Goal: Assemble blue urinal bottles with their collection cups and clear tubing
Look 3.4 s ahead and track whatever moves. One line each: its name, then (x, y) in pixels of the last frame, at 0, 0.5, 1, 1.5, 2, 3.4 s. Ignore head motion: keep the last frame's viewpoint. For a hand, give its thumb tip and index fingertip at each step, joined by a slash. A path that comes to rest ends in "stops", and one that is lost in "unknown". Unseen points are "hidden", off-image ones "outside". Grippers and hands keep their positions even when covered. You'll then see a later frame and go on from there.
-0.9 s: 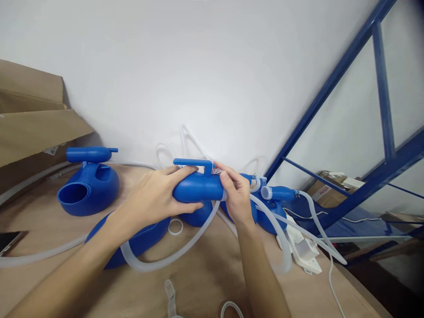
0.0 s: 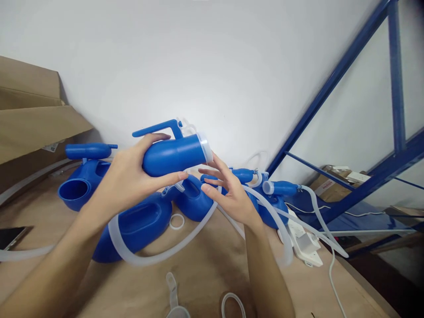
blue collection cup with handle: hidden (173, 168) (140, 142) (151, 171) (155, 165) (132, 150)
blue urinal bottle: (134, 226) (134, 226) (129, 225) (138, 204) (144, 191) (135, 172)
clear corrugated tube: (172, 252) (168, 259) (173, 273) (179, 274) (186, 273) (185, 253)
left hand: (188, 169)/(169, 139) (192, 189)/(176, 158) (133, 132)/(130, 136) (151, 162)/(150, 164) (150, 152)/(154, 156) (135, 161)/(128, 158)
right hand: (202, 186)/(207, 149) (201, 183)/(213, 153) (145, 232)/(144, 197) (142, 213)/(151, 186) (153, 196)/(169, 177) (210, 212)/(210, 194)

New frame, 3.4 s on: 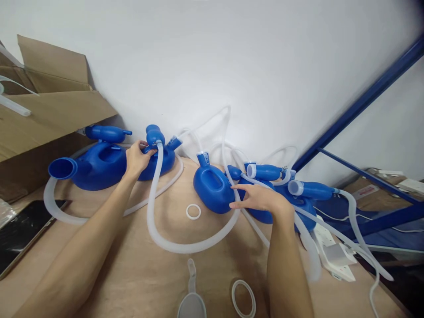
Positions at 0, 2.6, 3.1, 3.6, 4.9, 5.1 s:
blue urinal bottle: (158, 161) (167, 158) stops
blue urinal bottle: (99, 168) (133, 196) (149, 197) (166, 199) (162, 192) (162, 191)
blue collection cup with handle: (106, 133) (87, 168) (116, 170) (139, 170) (140, 166) (141, 165)
small white ring: (193, 211) (191, 212) (197, 209) (206, 180) (202, 183) (202, 183)
left hand: (156, 149)/(150, 146) (162, 181)/(164, 172) (179, 186)/(189, 155) (196, 187)/(202, 162) (193, 192)/(191, 179) (194, 193)/(189, 182)
right hand: (231, 208)/(230, 189) (191, 219)/(183, 208) (201, 215)/(192, 205) (206, 188)/(203, 173) (196, 161)/(188, 146) (190, 170)/(183, 150)

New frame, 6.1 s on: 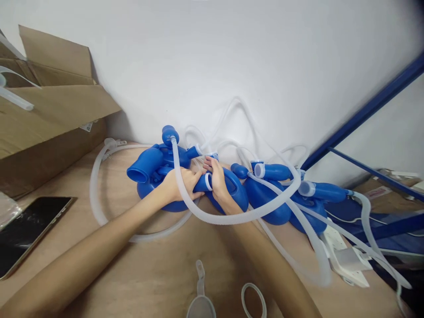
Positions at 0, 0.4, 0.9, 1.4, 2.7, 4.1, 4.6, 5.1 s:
blue urinal bottle: (166, 193) (165, 192) (164, 192) (165, 191) (173, 206) (175, 208) (176, 204) (164, 192)
blue collection cup with handle: (145, 164) (144, 168) (139, 174) (140, 173) (183, 192) (189, 196) (176, 193) (137, 182)
large white ring: (254, 302) (254, 302) (248, 283) (185, 274) (195, 193) (200, 200) (184, 200) (132, 189)
translucent lid with strap: (201, 307) (201, 307) (201, 307) (201, 307) (201, 307) (201, 307) (201, 307) (196, 316)
left hand: (202, 191)/(197, 177) (202, 186)/(198, 174) (189, 203)/(192, 183) (133, 188)/(155, 154) (174, 193)/(188, 178) (186, 203)/(189, 182) (168, 201)/(183, 180) (145, 167)/(159, 166)
right hand: (212, 156)/(203, 157) (244, 299)/(228, 265) (243, 274)/(243, 279) (183, 282)/(170, 295) (174, 194)/(188, 174) (207, 166)/(190, 167) (208, 160)/(210, 162) (196, 309)/(186, 295)

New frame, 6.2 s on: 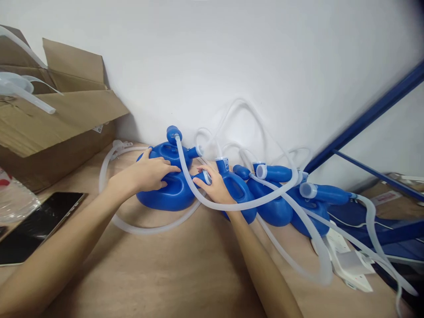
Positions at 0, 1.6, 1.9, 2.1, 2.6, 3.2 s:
clear corrugated tube: (238, 207) (238, 207) (238, 207) (238, 207) (238, 207) (255, 205)
blue urinal bottle: (166, 191) (167, 190) (165, 189) (166, 191) (173, 196) (171, 199)
blue collection cup with handle: (144, 159) (143, 170) stops
clear corrugated tube: (118, 221) hidden (189, 239) (210, 232) (287, 256) (204, 246)
right hand: (193, 177)/(195, 169) (194, 184)/(201, 171) (199, 185)/(204, 166) (203, 191)/(204, 164) (214, 186)/(219, 156) (232, 173)/(232, 159)

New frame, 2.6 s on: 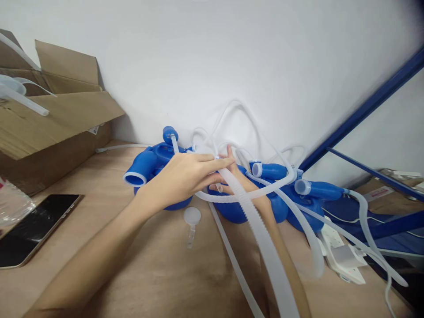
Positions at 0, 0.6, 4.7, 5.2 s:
clear corrugated tube: (235, 198) (243, 200) (232, 151) (236, 164)
clear corrugated tube: (265, 243) (193, 239) (259, 229) (366, 238)
left hand: (222, 173)/(230, 163) (216, 188)/(208, 185) (200, 156)/(197, 157) (202, 173)/(214, 168)
right hand: (209, 185)/(213, 155) (227, 171)/(226, 157) (212, 278)/(192, 268) (306, 200)/(282, 197)

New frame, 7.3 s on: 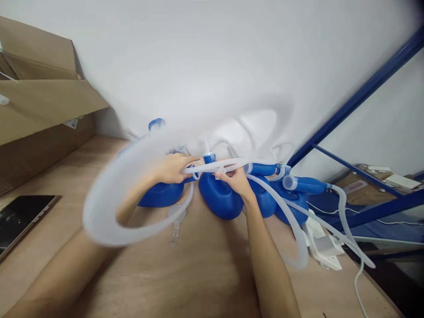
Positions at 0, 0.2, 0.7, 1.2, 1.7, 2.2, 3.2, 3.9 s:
clear corrugated tube: (139, 155) (131, 133) (66, 116) (65, 105) (45, 106) (44, 135) (51, 143) (45, 141)
left hand: (189, 176)/(201, 160) (180, 184)/(187, 168) (183, 180)/(184, 174) (182, 181)/(181, 177) (184, 181)/(179, 175) (181, 182)/(178, 174) (187, 184)/(189, 171) (188, 179)/(178, 172)
right hand: (214, 174)/(216, 163) (207, 174)/(207, 163) (193, 175)/(191, 172) (185, 182)/(188, 170) (178, 177)/(185, 165) (179, 177)/(186, 163) (185, 174)/(194, 164) (188, 171)/(195, 169)

